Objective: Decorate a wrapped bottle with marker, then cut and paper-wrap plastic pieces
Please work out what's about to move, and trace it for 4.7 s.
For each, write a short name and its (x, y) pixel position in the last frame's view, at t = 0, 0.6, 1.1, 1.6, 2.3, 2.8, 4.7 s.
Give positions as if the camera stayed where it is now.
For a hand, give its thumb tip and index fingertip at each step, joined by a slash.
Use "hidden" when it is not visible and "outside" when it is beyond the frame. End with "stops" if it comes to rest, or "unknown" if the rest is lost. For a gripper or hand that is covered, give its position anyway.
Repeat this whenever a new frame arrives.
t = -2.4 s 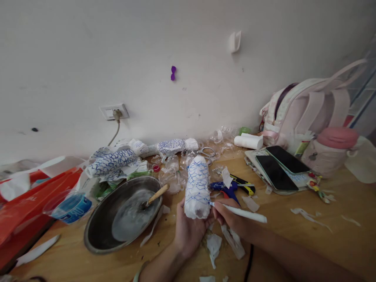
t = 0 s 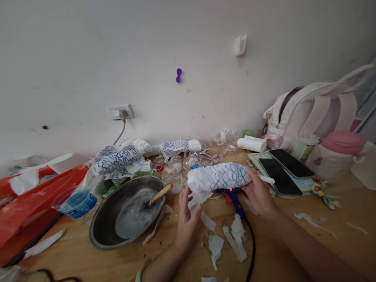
paper-wrapped bottle with blue scale pattern: (219, 177) (221, 176) (201, 198) (208, 225) (213, 228) (213, 227) (243, 163)
white marker with blue tip: (266, 179) (262, 190) (233, 226) (246, 230) (249, 232) (243, 234) (212, 227)
left hand: (200, 204)/(190, 187) (200, 202)/(192, 183) (181, 192)/(193, 185) (201, 210)/(212, 209) (209, 218)/(211, 195) (214, 220)/(205, 193) (183, 194)/(198, 181)
right hand: (245, 167)/(247, 171) (244, 175)/(253, 175) (217, 220)/(228, 203) (220, 206)/(226, 206) (219, 208)/(227, 207) (217, 208)/(227, 206) (248, 169)/(254, 164)

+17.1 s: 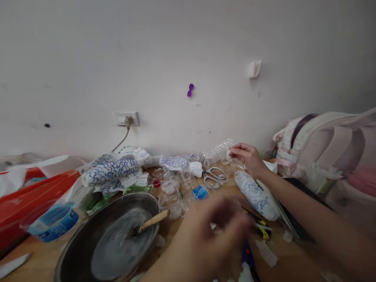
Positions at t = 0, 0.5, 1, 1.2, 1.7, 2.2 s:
clear ribbed plastic bottle section: (219, 153) (194, 220) (205, 254) (202, 252) (197, 244) (191, 235)
right hand: (230, 149)/(232, 151) (227, 259)/(233, 269) (228, 271)/(237, 281) (244, 236)/(256, 256) (257, 232)/(267, 249) (252, 242)/(266, 269)

